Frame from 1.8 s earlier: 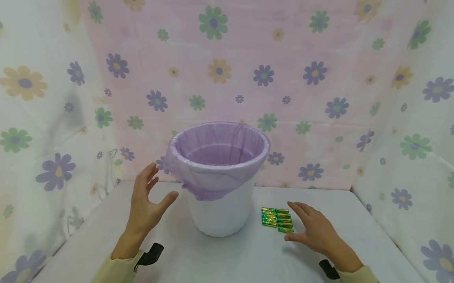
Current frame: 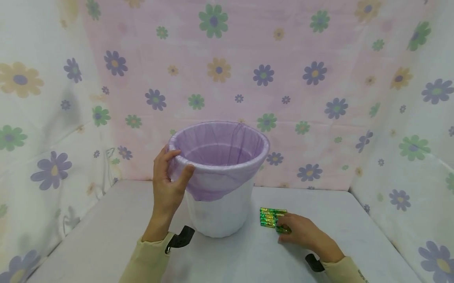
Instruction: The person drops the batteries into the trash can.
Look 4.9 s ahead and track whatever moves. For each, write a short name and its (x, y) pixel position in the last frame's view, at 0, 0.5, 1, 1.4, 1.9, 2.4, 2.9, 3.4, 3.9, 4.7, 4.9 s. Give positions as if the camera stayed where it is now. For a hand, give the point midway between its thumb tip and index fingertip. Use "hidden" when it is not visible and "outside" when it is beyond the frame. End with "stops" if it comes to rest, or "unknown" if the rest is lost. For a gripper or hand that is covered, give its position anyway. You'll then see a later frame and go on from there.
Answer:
green and gold battery: (283, 230) (281, 233) (281, 234) (281, 228) (283, 202) (273, 167) (246, 148) (227, 146) (222, 150) hidden hidden
right hand: (273, 235) (272, 234) (273, 235) (273, 230) (276, 204) (268, 169) (241, 150) (222, 147) stops

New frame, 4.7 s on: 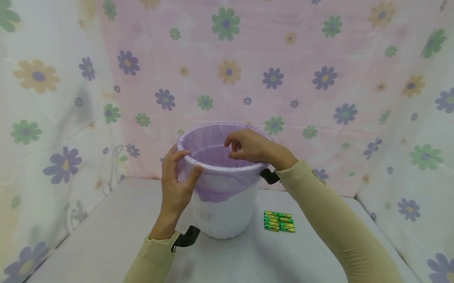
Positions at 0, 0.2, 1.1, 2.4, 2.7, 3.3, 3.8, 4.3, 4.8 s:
green and gold battery: (287, 230) (287, 230) (287, 230) (287, 230) (287, 230) (288, 229) (287, 235) (287, 235) (292, 216)
right hand: (224, 151) (227, 149) (277, 165) (282, 225) (279, 229) (278, 232) (278, 238) (278, 237) (282, 221)

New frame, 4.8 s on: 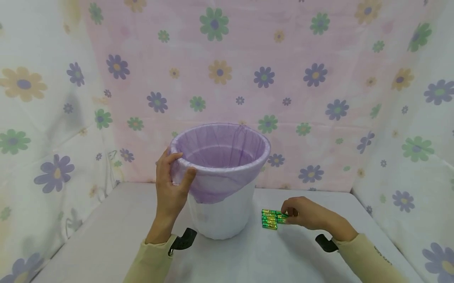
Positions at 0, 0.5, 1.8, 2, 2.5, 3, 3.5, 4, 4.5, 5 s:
green and gold battery: (286, 215) (283, 187) (234, 150) (231, 150) (227, 153) (231, 160) hidden hidden hidden hidden
right hand: (279, 219) (277, 190) (229, 153) (227, 152) (222, 155) (222, 153) (222, 151) (237, 146) (261, 150) (275, 165)

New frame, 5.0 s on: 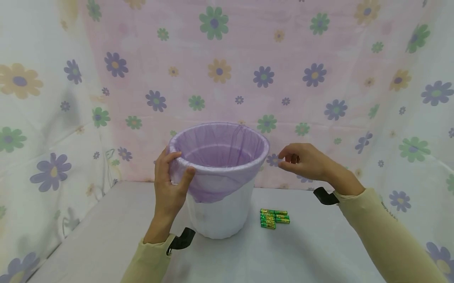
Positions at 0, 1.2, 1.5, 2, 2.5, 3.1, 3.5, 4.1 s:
green and gold battery: (268, 226) (268, 226) (268, 226) (268, 226) (266, 226) (265, 230) (264, 235) (264, 234)
right hand: (274, 164) (267, 209) (265, 217) (261, 224) (259, 228) (259, 233) stops

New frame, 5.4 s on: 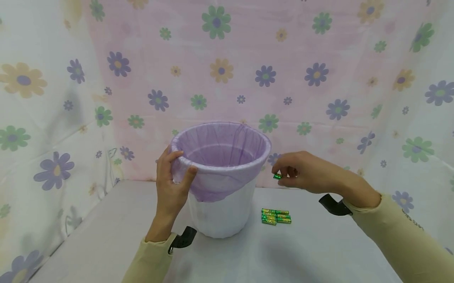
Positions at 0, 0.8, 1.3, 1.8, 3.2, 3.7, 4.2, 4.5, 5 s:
green and gold battery: (278, 177) (246, 142) (231, 142) (227, 145) hidden hidden hidden hidden hidden
right hand: (271, 180) (240, 145) (227, 144) (223, 147) (240, 136) (261, 143) (275, 164) (276, 176) (269, 199)

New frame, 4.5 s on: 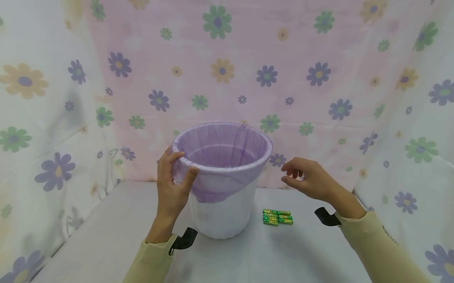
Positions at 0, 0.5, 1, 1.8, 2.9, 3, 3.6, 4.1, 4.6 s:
green and gold battery: (270, 222) (270, 222) (270, 222) (270, 222) (270, 231) (269, 231) (281, 213) (288, 182) (273, 153)
right hand: (278, 177) (271, 200) (265, 219) (261, 226) (263, 233) (263, 232) (273, 217) (281, 186) (267, 157)

